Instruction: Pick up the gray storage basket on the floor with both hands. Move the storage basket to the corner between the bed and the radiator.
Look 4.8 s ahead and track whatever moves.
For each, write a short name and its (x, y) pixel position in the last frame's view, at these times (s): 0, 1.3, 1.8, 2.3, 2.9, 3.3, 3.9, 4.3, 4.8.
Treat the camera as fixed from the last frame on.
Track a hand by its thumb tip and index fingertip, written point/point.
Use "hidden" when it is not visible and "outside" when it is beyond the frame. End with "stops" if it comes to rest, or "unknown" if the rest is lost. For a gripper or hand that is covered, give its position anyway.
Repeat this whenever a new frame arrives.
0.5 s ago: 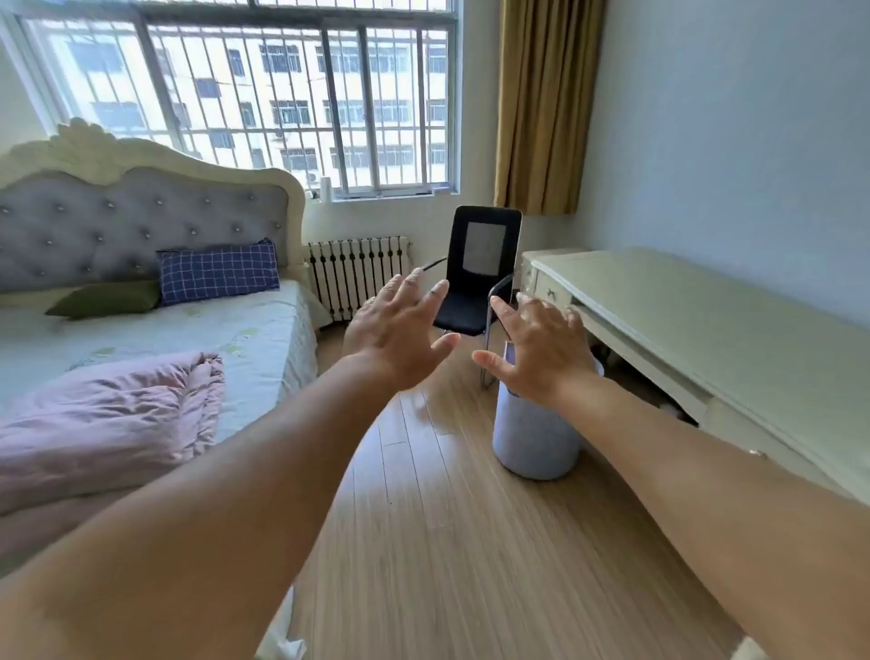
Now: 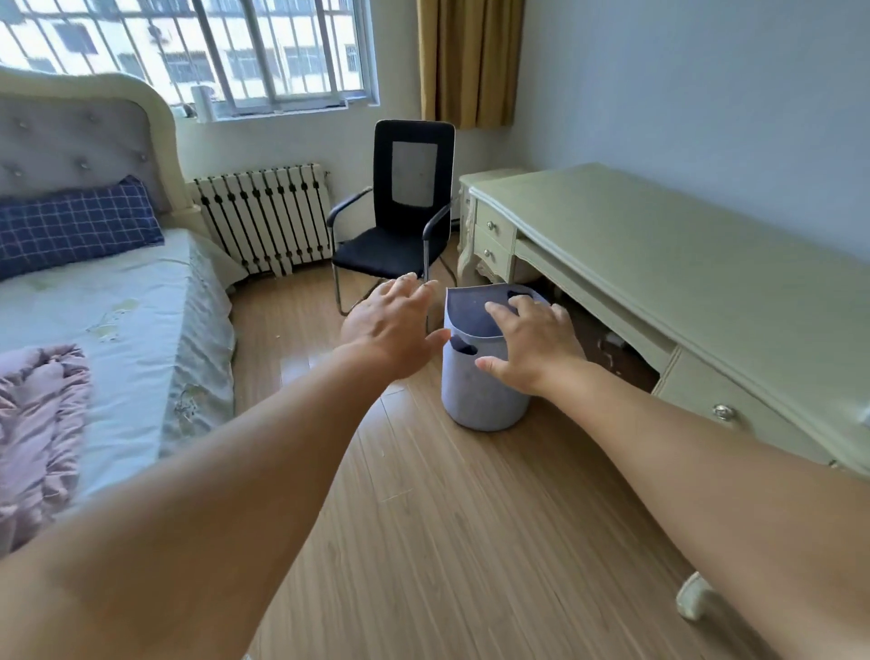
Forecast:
gray felt storage basket: (487, 361) (487, 361) (503, 357) (500, 358) (465, 362) (407, 351) (319, 345) (297, 336) (287, 320)
left hand: (449, 327)/(433, 276) (459, 305)/(462, 296) (458, 320)/(456, 314) (452, 325)/(452, 325) (407, 306)/(408, 302) (353, 294)/(350, 291) (257, 297)/(255, 295) (229, 280)/(225, 278) (219, 254)/(220, 255)
right hand: (476, 357)/(490, 304) (487, 319)/(490, 309) (507, 334)/(514, 329) (493, 336)/(501, 336) (444, 321)/(450, 320) (382, 310)/(386, 309) (292, 306)/(292, 305) (262, 295)/(262, 294) (251, 271)/(255, 269)

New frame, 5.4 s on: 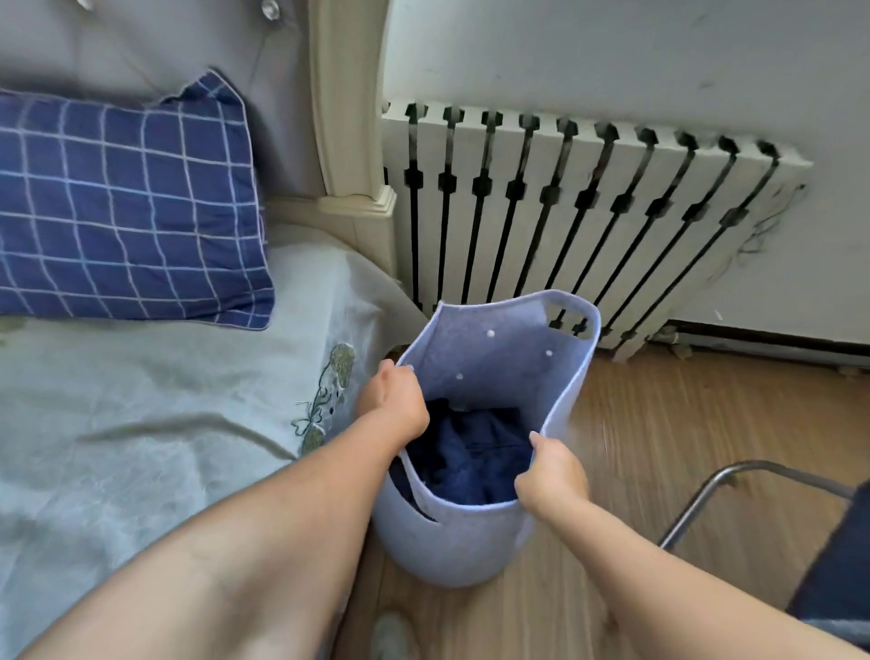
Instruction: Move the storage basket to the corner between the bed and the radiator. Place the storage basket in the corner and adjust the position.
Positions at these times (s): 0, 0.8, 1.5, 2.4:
gray felt storage basket: (476, 433) (479, 328) (464, 321) (483, 317)
left hand: (404, 405)/(402, 379) (419, 339)/(402, 322) (410, 347)/(385, 338) (433, 333)/(409, 315)
right hand: (539, 477)/(533, 434) (535, 360)/(546, 335) (541, 321)/(536, 285) (556, 341)/(558, 329)

